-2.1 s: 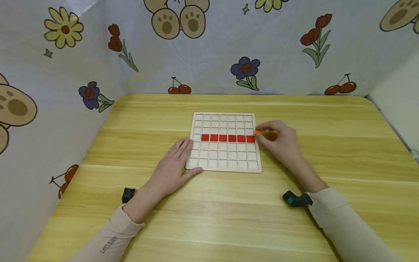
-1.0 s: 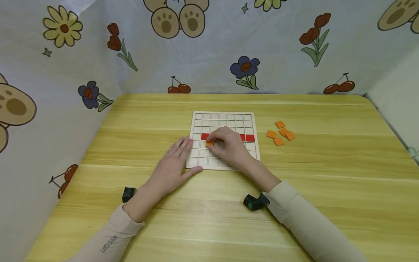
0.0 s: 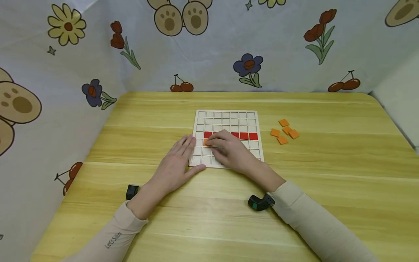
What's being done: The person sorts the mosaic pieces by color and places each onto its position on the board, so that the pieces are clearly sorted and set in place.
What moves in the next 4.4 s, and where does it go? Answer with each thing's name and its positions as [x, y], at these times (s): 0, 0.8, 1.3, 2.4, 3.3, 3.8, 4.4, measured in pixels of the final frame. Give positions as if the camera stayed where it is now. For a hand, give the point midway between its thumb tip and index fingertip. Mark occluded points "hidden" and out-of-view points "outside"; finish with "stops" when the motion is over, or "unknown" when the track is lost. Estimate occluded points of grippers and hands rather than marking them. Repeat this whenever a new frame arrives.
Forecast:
orange square tile: [275, 132] [275, 132] [275, 132] [273, 131] [273, 131] [262, 131] [228, 135]
right hand: [212, 147] [258, 134] [285, 128] [278, 132] [277, 130] [267, 131] [231, 136]

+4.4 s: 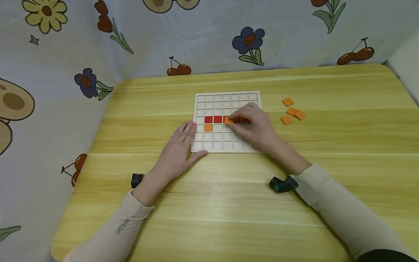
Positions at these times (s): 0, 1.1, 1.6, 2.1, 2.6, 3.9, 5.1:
orange square tile: [228, 121] [217, 127] stops
orange square tile: [287, 119] [287, 119] [287, 119] [287, 119] [287, 119] [285, 118] [272, 115]
right hand: [231, 122] [226, 128] [242, 119] [274, 116] [294, 116] [290, 119] [276, 116]

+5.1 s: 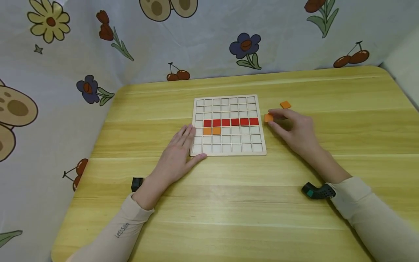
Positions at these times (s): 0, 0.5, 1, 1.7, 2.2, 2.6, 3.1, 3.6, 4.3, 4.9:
orange square tile: [268, 118] [235, 124] [229, 131] stops
right hand: [273, 118] [239, 126] [232, 132] [231, 134] [234, 130] [243, 124] [234, 137] [237, 130] [285, 99] [289, 102]

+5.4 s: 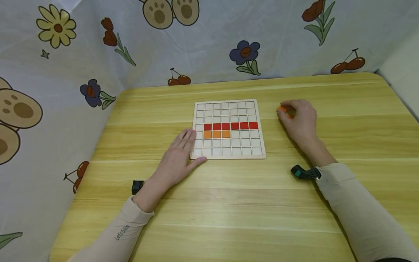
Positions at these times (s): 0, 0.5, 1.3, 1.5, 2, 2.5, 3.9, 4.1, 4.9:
orange square tile: [282, 109] [268, 112] [238, 134] stops
orange square tile: [296, 121] [296, 121] [296, 121] [296, 121] [296, 121] [296, 121] [300, 122] [300, 122] [282, 125]
right hand: [284, 106] [269, 111] [239, 136] [241, 135] [239, 138] [245, 130] [304, 120] [303, 121] [283, 127]

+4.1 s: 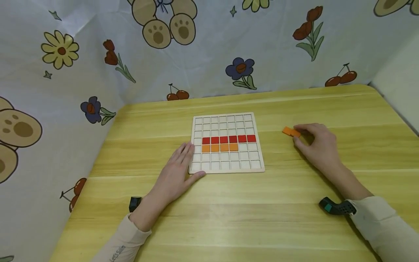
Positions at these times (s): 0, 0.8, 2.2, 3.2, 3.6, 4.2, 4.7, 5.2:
orange square tile: [295, 134] [277, 137] [240, 146] stops
right hand: [299, 132] [279, 139] [243, 147] [246, 152] [246, 149] [272, 131] [291, 126] [288, 129]

